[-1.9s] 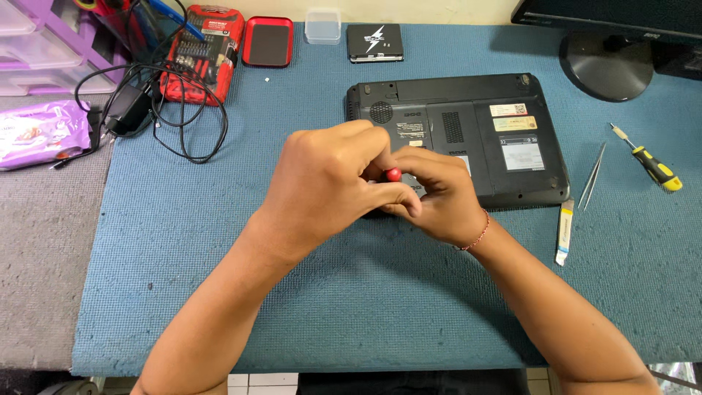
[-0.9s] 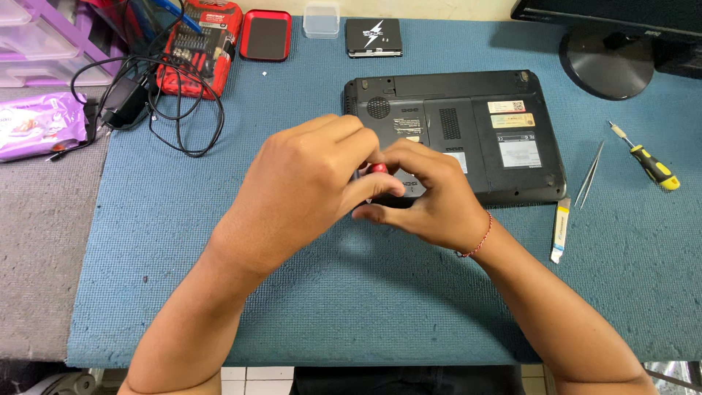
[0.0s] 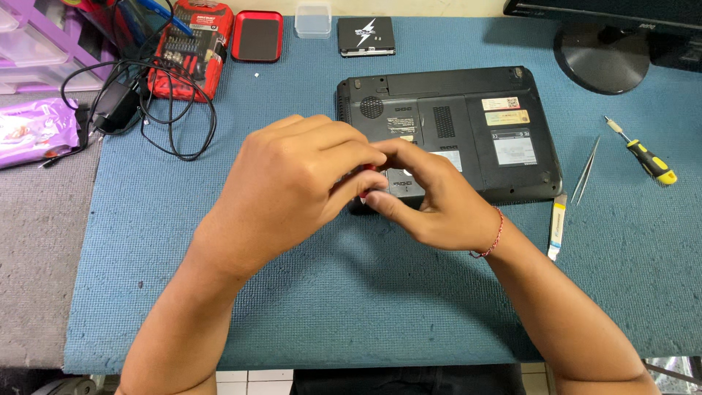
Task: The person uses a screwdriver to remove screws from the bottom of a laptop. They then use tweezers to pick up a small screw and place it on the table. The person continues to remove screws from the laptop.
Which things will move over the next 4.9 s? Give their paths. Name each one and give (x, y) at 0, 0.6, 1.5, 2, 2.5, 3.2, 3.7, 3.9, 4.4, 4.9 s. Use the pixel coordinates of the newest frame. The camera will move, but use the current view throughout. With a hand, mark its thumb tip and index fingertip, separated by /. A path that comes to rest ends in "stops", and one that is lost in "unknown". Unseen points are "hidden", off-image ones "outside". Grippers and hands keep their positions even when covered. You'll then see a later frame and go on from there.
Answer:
red and black screwdriver: (369, 179) (374, 178) (369, 178) (365, 176) (365, 175) (443, 122) (517, 93) (484, 115) (493, 115) (513, 125)
left hand: (376, 172)/(388, 161) (375, 184)/(393, 163) (370, 186)/(384, 155) (398, 180)/(345, 168) (370, 169)/(374, 157) (346, 153)/(346, 152) (369, 158)/(360, 157) (379, 160)/(369, 156) (381, 163)/(370, 158) (422, 223)/(419, 166)
right hand: (371, 191)/(356, 162) (373, 186)/(376, 155) (365, 186)/(360, 154) (358, 196)/(357, 175) (355, 206)/(351, 176) (422, 149)/(429, 108) (502, 89)/(537, 62) (459, 111)/(505, 114) (471, 110)/(510, 116) (499, 131)/(533, 104)

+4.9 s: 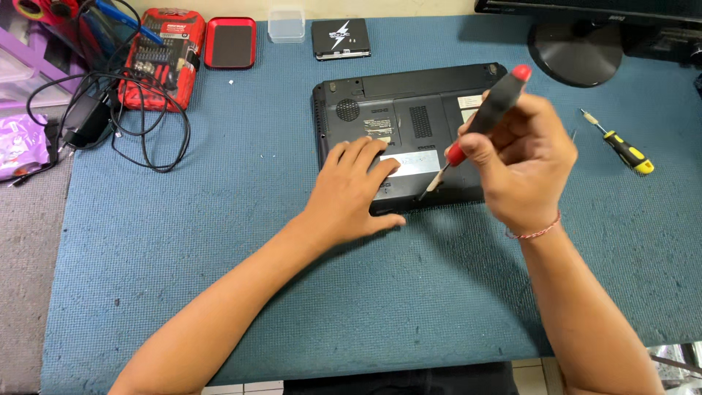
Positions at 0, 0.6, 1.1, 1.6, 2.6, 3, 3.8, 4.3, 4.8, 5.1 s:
red and black screwdriver: (478, 124) (471, 149) (446, 155) (437, 166) (436, 160) (431, 160) (419, 151) (422, 158) (431, 164) (430, 161)
left hand: (401, 224)/(394, 168) (399, 199)/(398, 160) (396, 199)/(396, 161) (396, 201)/(396, 161) (441, 174)/(468, 134) (422, 167)/(450, 153) (466, 151)/(407, 147) (486, 155)/(397, 153) (434, 145)/(464, 136) (439, 137)/(442, 139)
right hand: (464, 131)/(496, 102) (455, 157)/(479, 131) (431, 164)/(452, 142) (420, 171)/(439, 154) (420, 172)/(441, 172) (408, 170)/(435, 167) (420, 179)/(409, 152) (421, 175)/(422, 157) (436, 164)/(430, 163) (397, 191)/(434, 142)

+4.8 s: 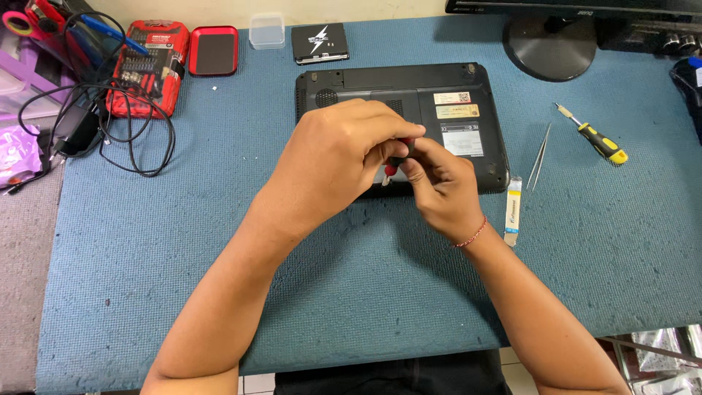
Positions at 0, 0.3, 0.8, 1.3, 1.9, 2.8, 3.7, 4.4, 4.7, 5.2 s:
red and black screwdriver: (396, 158) (394, 155) (397, 153) (405, 151) (404, 152) (401, 143) (407, 155) (396, 155) (401, 156) (403, 149)
left hand: (393, 139)/(419, 130) (398, 132)/(401, 133) (428, 159)/(382, 89) (412, 140)/(408, 144) (415, 150)/(436, 119) (418, 142)/(394, 130) (445, 159)/(416, 129) (433, 150)/(400, 135) (406, 135)/(412, 136) (392, 141)/(414, 129)
right hand: (404, 159)/(399, 158) (367, 185)/(399, 137) (400, 173)/(400, 156) (388, 187)/(390, 179) (407, 163)/(406, 145) (401, 170)/(406, 147) (405, 173)/(407, 142) (400, 172)/(403, 149) (395, 170)/(406, 142) (399, 167)/(409, 139)

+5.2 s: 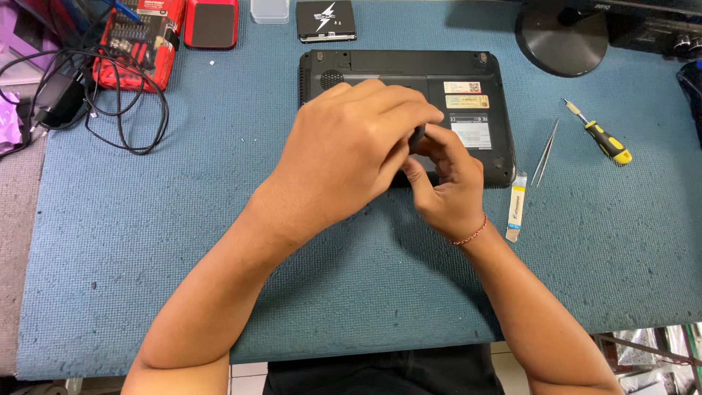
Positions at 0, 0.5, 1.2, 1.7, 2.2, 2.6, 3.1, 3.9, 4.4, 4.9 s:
red and black screwdriver: (415, 138) (409, 139) (408, 138) (410, 137) (465, 114) (513, 102) (498, 110) (573, 97) (583, 115) (516, 135)
left hand: (407, 129)/(432, 118) (446, 147)/(411, 116) (454, 138)/(392, 122) (440, 129)/(409, 125) (375, 133)/(395, 121) (397, 144)/(398, 142) (420, 119)/(424, 111) (447, 164)/(453, 98) (444, 184)/(451, 141) (445, 180)/(451, 140)
right hand: (406, 157)/(419, 128) (399, 161)/(410, 148) (396, 164)/(406, 154) (391, 163)/(402, 161) (438, 134)/(460, 100) (495, 107)/(518, 89) (480, 115)/(505, 92) (542, 106)/(586, 77) (549, 129)/(590, 103) (493, 147)/(521, 120)

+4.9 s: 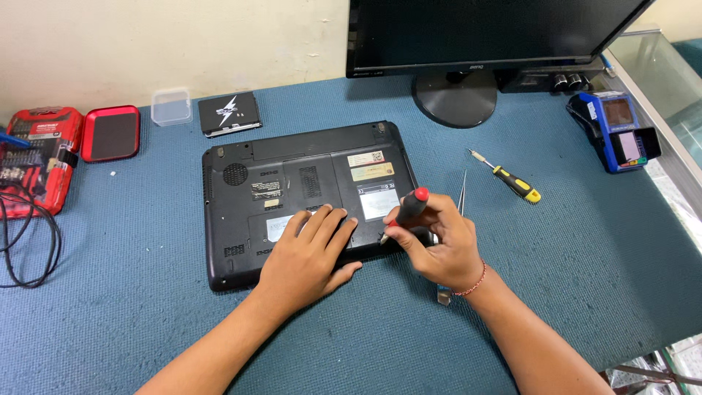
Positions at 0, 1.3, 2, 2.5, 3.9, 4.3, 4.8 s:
red and black screwdriver: (406, 213) (385, 223) (406, 226) (399, 209) (395, 207) (392, 229) (409, 209)
left hand: (357, 261)/(353, 221) (375, 213)/(384, 222) (415, 213)/(386, 215) (418, 204)/(379, 209) (427, 222)/(369, 202) (388, 227)/(412, 224) (409, 207)/(387, 215)
right hand: (388, 227)/(406, 199) (382, 234)/(382, 226) (391, 239)/(403, 251) (384, 235)/(398, 234) (391, 224)/(391, 227) (398, 232)/(387, 225) (395, 228)/(416, 239)

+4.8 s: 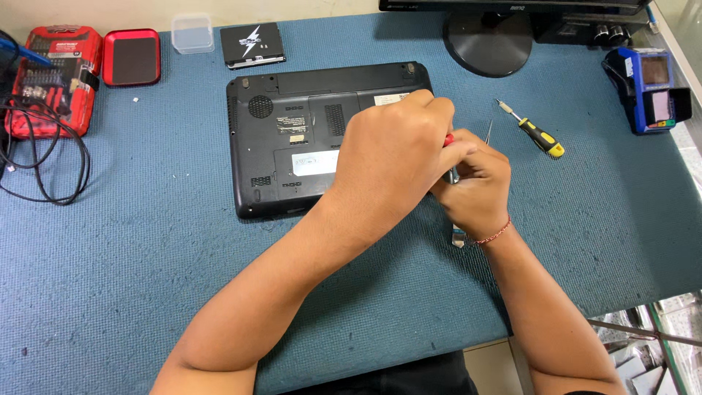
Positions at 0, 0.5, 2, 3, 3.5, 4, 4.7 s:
red and black screwdriver: (445, 142) (439, 151) (427, 162) (439, 160) (442, 144) (439, 144) (428, 149)
left hand: (449, 135)/(426, 143) (489, 152)/(460, 117) (436, 139)/(458, 145) (446, 145)/(457, 137) (444, 141)/(440, 148) (461, 153)/(420, 143) (453, 149)/(431, 145)
right hand: (425, 164)/(447, 174) (446, 181)/(452, 187) (429, 164)/(425, 165) (431, 168)/(426, 174) (413, 172)/(436, 143) (418, 170)/(438, 147) (419, 179)/(412, 177)

